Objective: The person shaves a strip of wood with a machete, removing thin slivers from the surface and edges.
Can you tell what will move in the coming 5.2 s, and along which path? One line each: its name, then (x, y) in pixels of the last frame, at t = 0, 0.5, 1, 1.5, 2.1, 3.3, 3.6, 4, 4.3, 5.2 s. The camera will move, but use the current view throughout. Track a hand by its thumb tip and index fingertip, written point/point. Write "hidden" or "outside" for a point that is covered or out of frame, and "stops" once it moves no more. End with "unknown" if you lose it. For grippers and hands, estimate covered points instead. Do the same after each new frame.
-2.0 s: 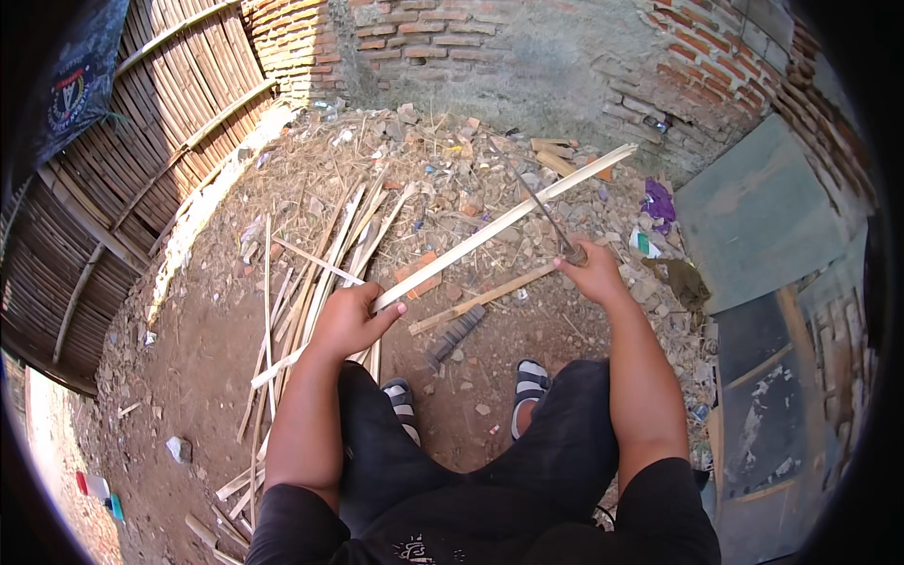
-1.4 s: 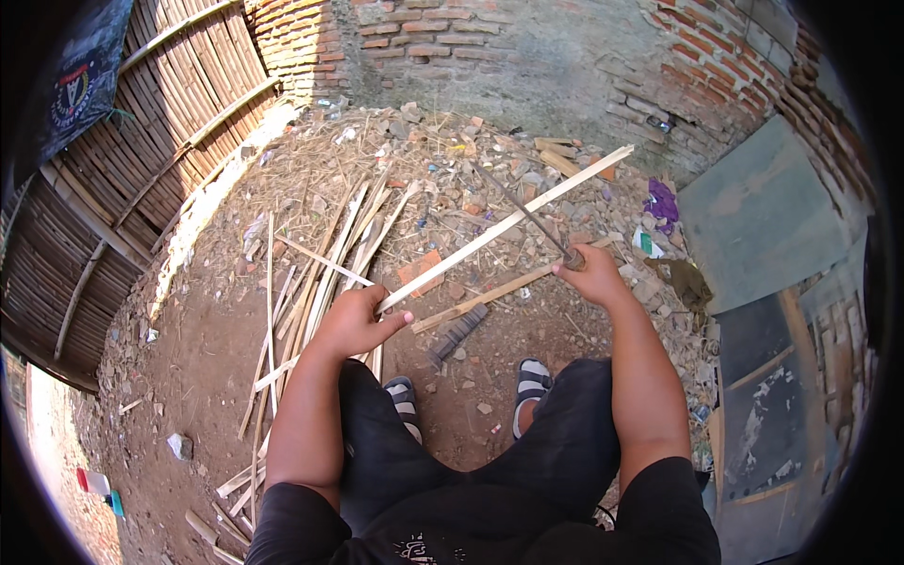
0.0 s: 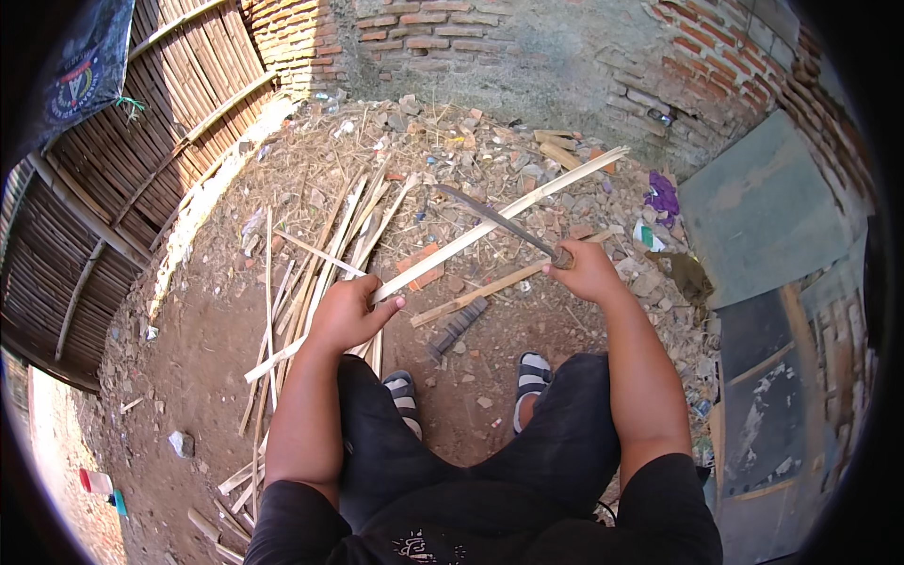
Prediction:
long pale wood strip: (439, 257) (438, 247) (445, 243) (454, 252) (450, 255) (449, 250) (444, 248) (417, 243) (410, 251) (409, 231)
machete: (503, 222) (539, 197) (553, 187) (479, 245) (473, 251) (506, 221) (544, 196) (491, 191) (434, 252) (455, 189)
left hand: (403, 304)/(374, 305) (395, 297)/(367, 298) (399, 298)/(367, 302) (403, 314)/(376, 311) (404, 310)/(375, 309) (404, 307)/(373, 307) (399, 302)/(372, 307) (378, 283)/(368, 286) (373, 285)/(364, 285) (389, 297)/(366, 297)
right hand: (546, 271)/(556, 251) (563, 255)/(576, 242) (568, 248)/(582, 237) (535, 275)/(545, 254) (534, 278)/(544, 256) (545, 270)/(557, 249) (561, 250)/(573, 239) (539, 228)/(546, 208) (489, 265)/(498, 249) (493, 237)/(503, 224)

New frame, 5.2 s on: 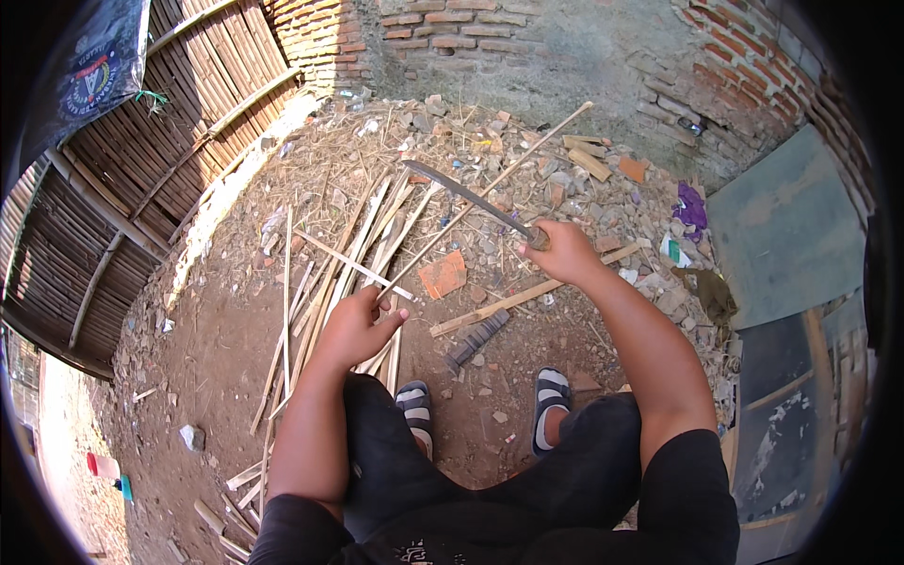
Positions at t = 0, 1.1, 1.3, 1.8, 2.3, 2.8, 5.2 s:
long pale wood strip: (429, 246) (449, 250) (439, 249) (449, 252) (454, 260) (442, 249) (476, 243)
machete: (479, 202) (437, 256) (496, 199) (455, 224) (424, 283) (474, 218) (446, 275)
left hand: (406, 315)/(382, 312) (418, 320)/(391, 319) (416, 316)/(389, 316) (419, 323)/(393, 319) (419, 326)/(392, 323) (416, 318)/(389, 316) (426, 319)/(397, 320)
right hand: (517, 254)/(528, 240) (499, 281)/(507, 259) (529, 250)/(543, 232) (511, 263)/(522, 245) (503, 292)/(504, 273) (518, 270)/(528, 252) (521, 278)/(526, 258)

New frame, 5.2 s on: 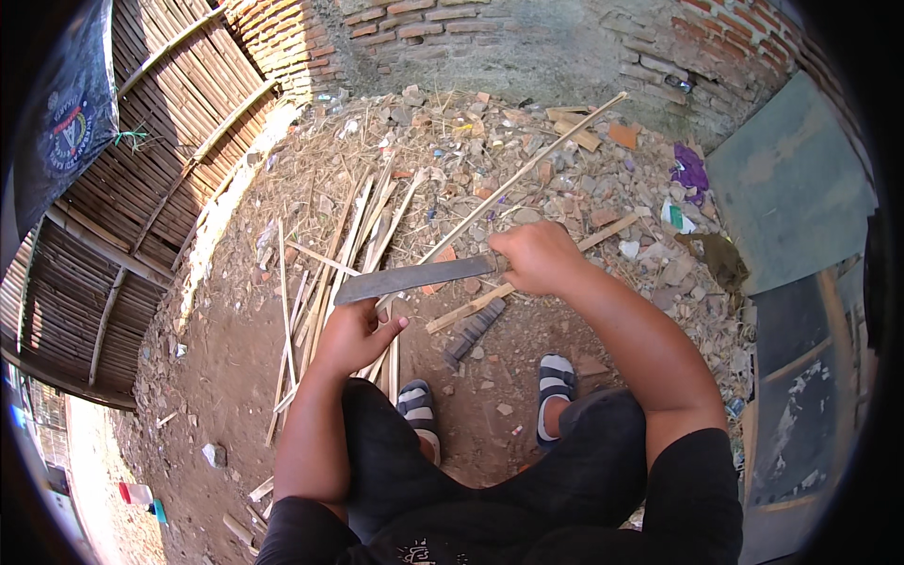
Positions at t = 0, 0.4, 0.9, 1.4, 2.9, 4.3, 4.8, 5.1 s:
long pale wood strip: (448, 237) (437, 241) (429, 236) (451, 247) (447, 250) (449, 261) (437, 274) (447, 261)
machete: (422, 274) (512, 165) (472, 191) (421, 264) (418, 269) (426, 267) (482, 212) (439, 281)
right hand: (501, 269)/(506, 246) (540, 227)/(553, 209) (529, 239)/(538, 220) (501, 276)/(503, 252) (502, 279)/(505, 258) (505, 282)/(506, 261) (525, 263)/(533, 243) (514, 273)/(515, 256)

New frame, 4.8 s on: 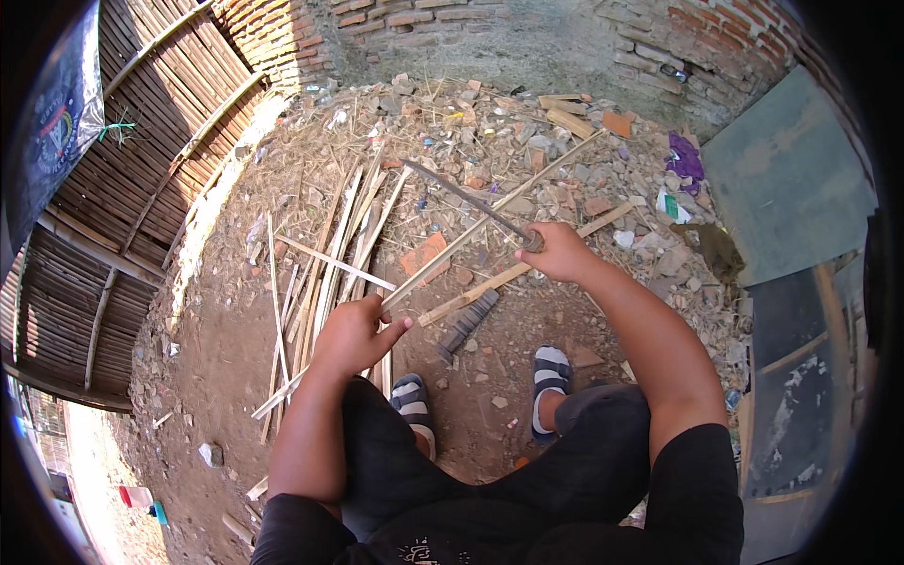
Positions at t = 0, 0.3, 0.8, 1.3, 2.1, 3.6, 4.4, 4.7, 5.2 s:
long pale wood strip: (428, 267) (439, 254) (426, 245) (430, 257) (423, 238) (432, 234) (437, 234) (416, 232) (436, 242)
machete: (475, 202) (430, 274) (438, 219) (533, 156) (480, 188) (433, 220) (414, 248) (474, 178) (406, 271)
left hand: (411, 325)/(378, 324) (407, 320)/(376, 323) (403, 316)/(372, 319) (404, 321)/(376, 320) (400, 310)/(370, 306) (399, 307)/(372, 300) (400, 304)/(374, 295) (384, 304)/(358, 300) (386, 297)/(369, 299)
right hand: (519, 254)/(527, 234) (508, 265)/(509, 248) (503, 262)/(506, 243) (546, 219)/(557, 204) (521, 244)/(531, 229) (503, 257)/(507, 237) (493, 270)/(496, 248) (522, 233)/(531, 214) (481, 283)/(489, 261)

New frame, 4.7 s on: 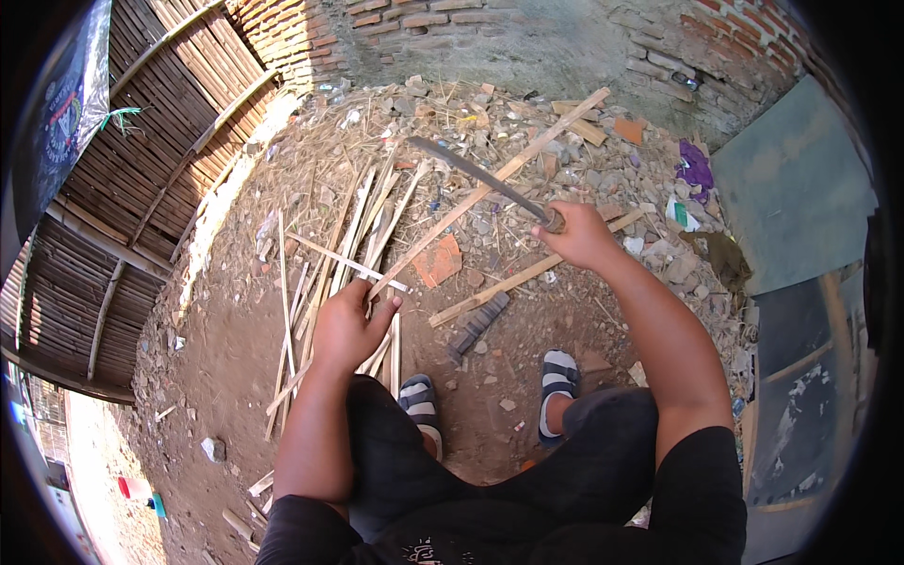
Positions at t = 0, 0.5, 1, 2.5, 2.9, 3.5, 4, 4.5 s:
long pale wood strip: (434, 233) (453, 243) (442, 232) (451, 244) (454, 247) (451, 248) (439, 256) (438, 241)
machete: (492, 181) (422, 272) (510, 164) (523, 164) (454, 235) (433, 258) (531, 170) (475, 196)
left hand: (399, 303)/(373, 298) (402, 297)/(385, 298) (396, 294)/(383, 303) (404, 297)/(387, 313) (401, 300)/(385, 314) (405, 298)/(389, 311) (398, 298)/(382, 312) (391, 294)/(376, 308)
right hand: (538, 237)/(546, 219) (496, 285)/(504, 264) (538, 231)/(551, 215) (545, 228)/(557, 214) (522, 262)/(529, 240) (514, 276)/(513, 253) (561, 228)/(576, 207) (547, 238)/(552, 221)

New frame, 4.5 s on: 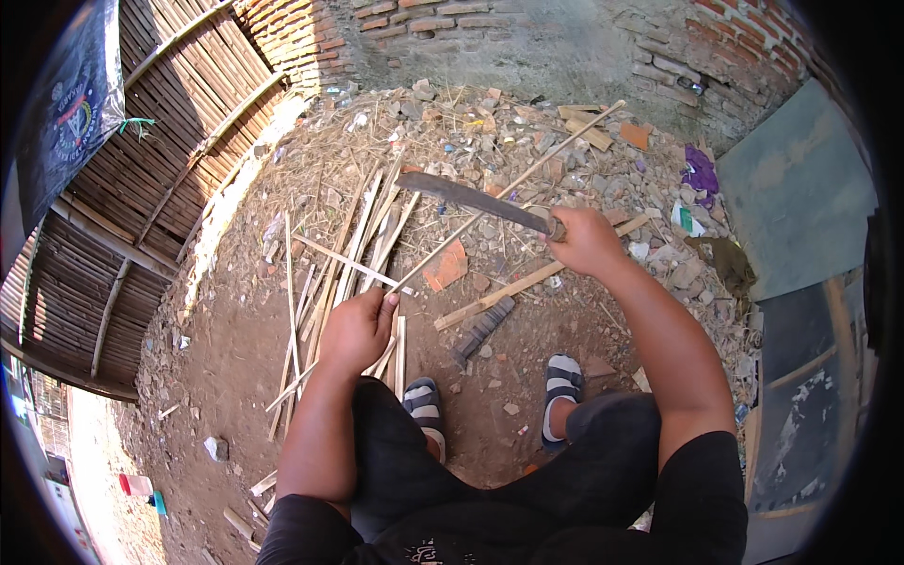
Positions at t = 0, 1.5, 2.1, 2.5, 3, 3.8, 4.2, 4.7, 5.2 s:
long pale wood strip: (444, 246) (446, 238) (460, 236) (455, 240) (467, 230) (461, 235) (460, 237) (458, 252) (449, 240)
machete: (480, 201) (470, 195) (437, 249) (598, 160) (428, 280) (452, 233) (454, 223) (544, 160) (481, 208)
left hand: (396, 297)/(381, 312) (396, 297)/(380, 312) (400, 297)/(382, 313) (399, 296)/(382, 311) (403, 298)/(396, 288) (417, 317)/(387, 320) (422, 320)/(395, 314) (421, 325)/(394, 327) (415, 322)/(387, 327)
right hand: (551, 243)/(556, 226) (538, 237)/(545, 222) (523, 260)/(528, 241) (583, 206)/(594, 204) (521, 276)/(519, 258) (518, 263)/(525, 245) (514, 266)/(522, 250) (559, 224)/(570, 217) (545, 248)/(548, 232)

